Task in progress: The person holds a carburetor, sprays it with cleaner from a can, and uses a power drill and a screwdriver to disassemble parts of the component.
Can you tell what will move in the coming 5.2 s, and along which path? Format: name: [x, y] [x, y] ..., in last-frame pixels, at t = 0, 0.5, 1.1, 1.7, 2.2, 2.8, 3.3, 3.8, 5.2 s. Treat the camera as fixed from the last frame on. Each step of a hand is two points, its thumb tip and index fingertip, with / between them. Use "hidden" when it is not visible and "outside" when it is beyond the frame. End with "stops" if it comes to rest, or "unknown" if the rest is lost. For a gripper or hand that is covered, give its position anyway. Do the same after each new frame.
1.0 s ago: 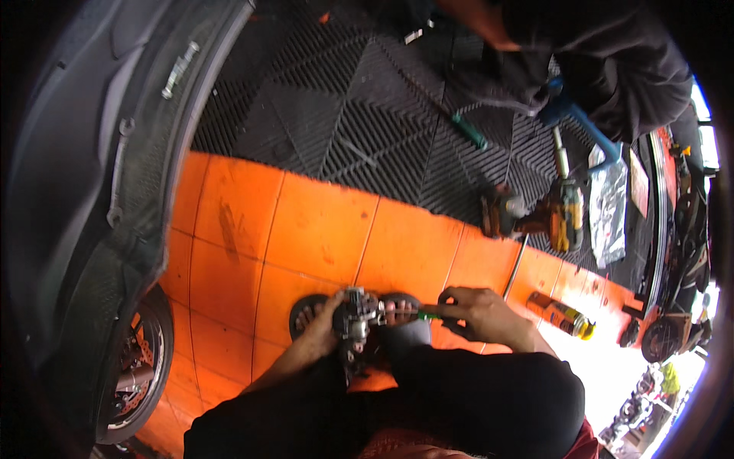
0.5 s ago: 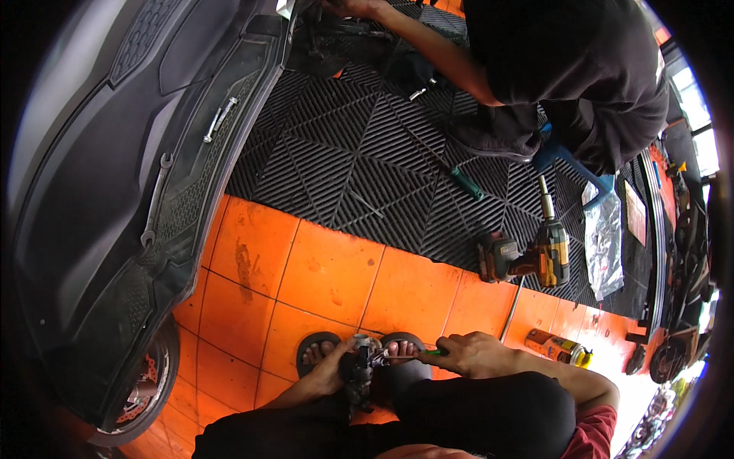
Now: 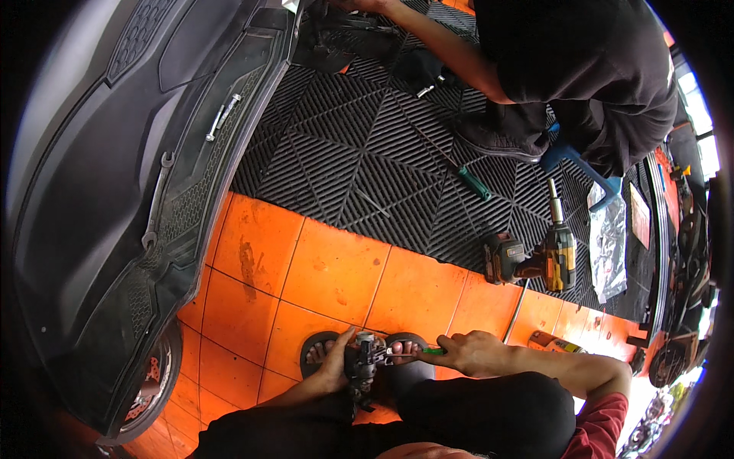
short screwdriver with green and black handle: [429, 351] [427, 362] [431, 356] [431, 361] [431, 366] [430, 372] [433, 359] [426, 366] [421, 378]
left hand: [351, 328]/[377, 340] [357, 330]/[379, 342] [357, 332]/[376, 342] [357, 334]/[374, 342] [365, 343]/[379, 346] [363, 339]/[377, 347] [373, 349]/[382, 349] [368, 338]/[377, 348] [360, 332]/[370, 341]
right hand: [450, 363]/[417, 353] [447, 366]/[418, 355] [452, 370]/[411, 357] [452, 372]/[415, 358] [447, 381]/[423, 360] [446, 386]/[420, 364] [449, 373]/[424, 359] [441, 382]/[410, 356] [442, 387]/[405, 371]

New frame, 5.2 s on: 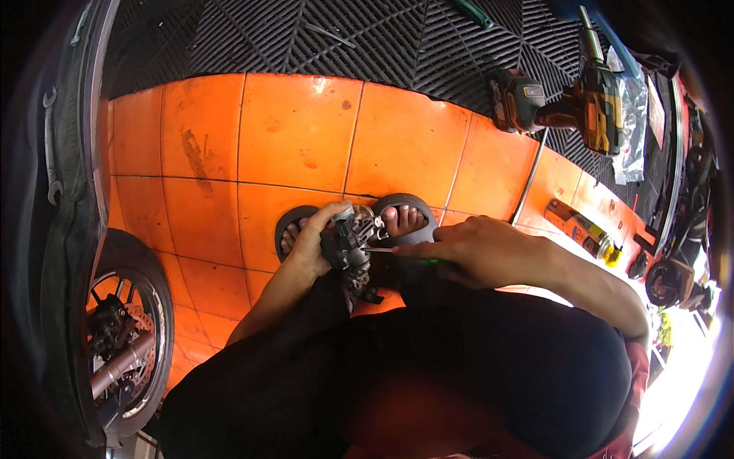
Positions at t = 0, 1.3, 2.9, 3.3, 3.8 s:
metal carburetor: [353, 249] [356, 251] [300, 194] [256, 225] outside
short screwdriver with green and black handle: [424, 257] [427, 236] hidden [484, 131] [484, 131]
yellow and black power drill: [570, 111] [570, 111] [570, 111] [557, 108] [551, 171]
left hand: [342, 200]/[357, 210] [346, 200]/[357, 210] [247, 155]/[289, 152] [148, 174]/[218, 160] outside
right hand: [452, 270]/[402, 251] [442, 250]/[431, 219] [485, 107]/[481, 59] [565, 112]/[599, 59] [562, 190]/[582, 185]

